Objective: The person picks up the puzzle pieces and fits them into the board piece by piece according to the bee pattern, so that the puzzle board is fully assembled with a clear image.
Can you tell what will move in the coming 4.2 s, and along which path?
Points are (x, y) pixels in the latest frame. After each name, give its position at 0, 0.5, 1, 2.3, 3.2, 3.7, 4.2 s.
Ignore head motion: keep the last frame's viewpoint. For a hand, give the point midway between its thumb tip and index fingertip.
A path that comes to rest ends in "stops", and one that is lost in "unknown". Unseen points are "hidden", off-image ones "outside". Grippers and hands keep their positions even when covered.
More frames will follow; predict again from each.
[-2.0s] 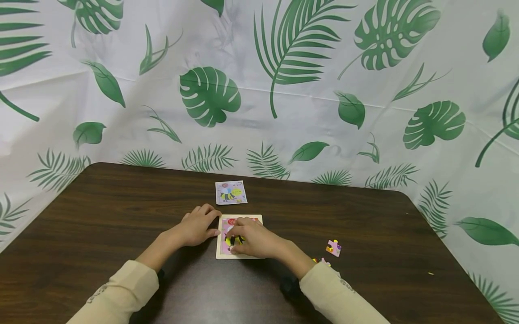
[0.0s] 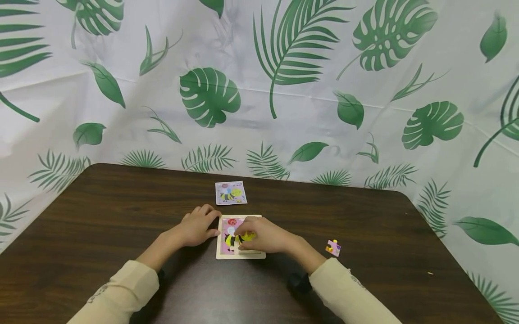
pink puzzle piece with bee belly and legs: (321, 264) (321, 264) (321, 264) (320, 266) (321, 265) (313, 259) (293, 252)
right hand: (239, 243) (264, 241) (302, 246) (323, 267) (325, 266) (317, 260) (298, 254)

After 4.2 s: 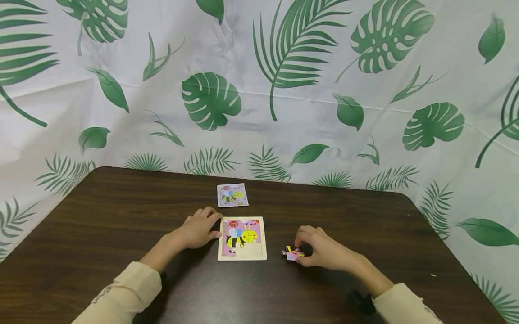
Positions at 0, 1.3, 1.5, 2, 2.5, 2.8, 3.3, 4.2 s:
pink puzzle piece with bee belly and legs: (294, 254) (246, 249) (241, 250) stops
right hand: (299, 255) (253, 250) (249, 251) (248, 251) (247, 249) (244, 250) (244, 252) (266, 244)

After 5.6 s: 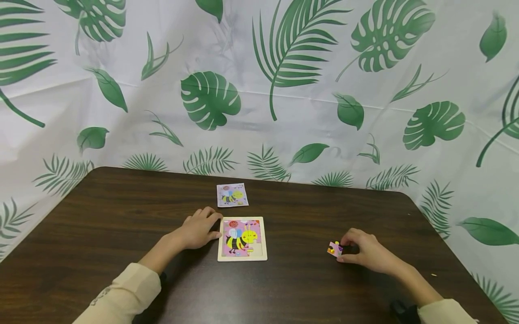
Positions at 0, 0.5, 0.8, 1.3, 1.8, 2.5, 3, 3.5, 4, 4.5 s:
pink puzzle piece with orange honey pot: (335, 250) (335, 249) (336, 248) (335, 249) (323, 247) (280, 244) (259, 248) (255, 250) stops
right hand: (341, 253) (342, 253) (342, 252) (343, 252) (330, 251) (287, 248) (267, 252) (263, 252) stops

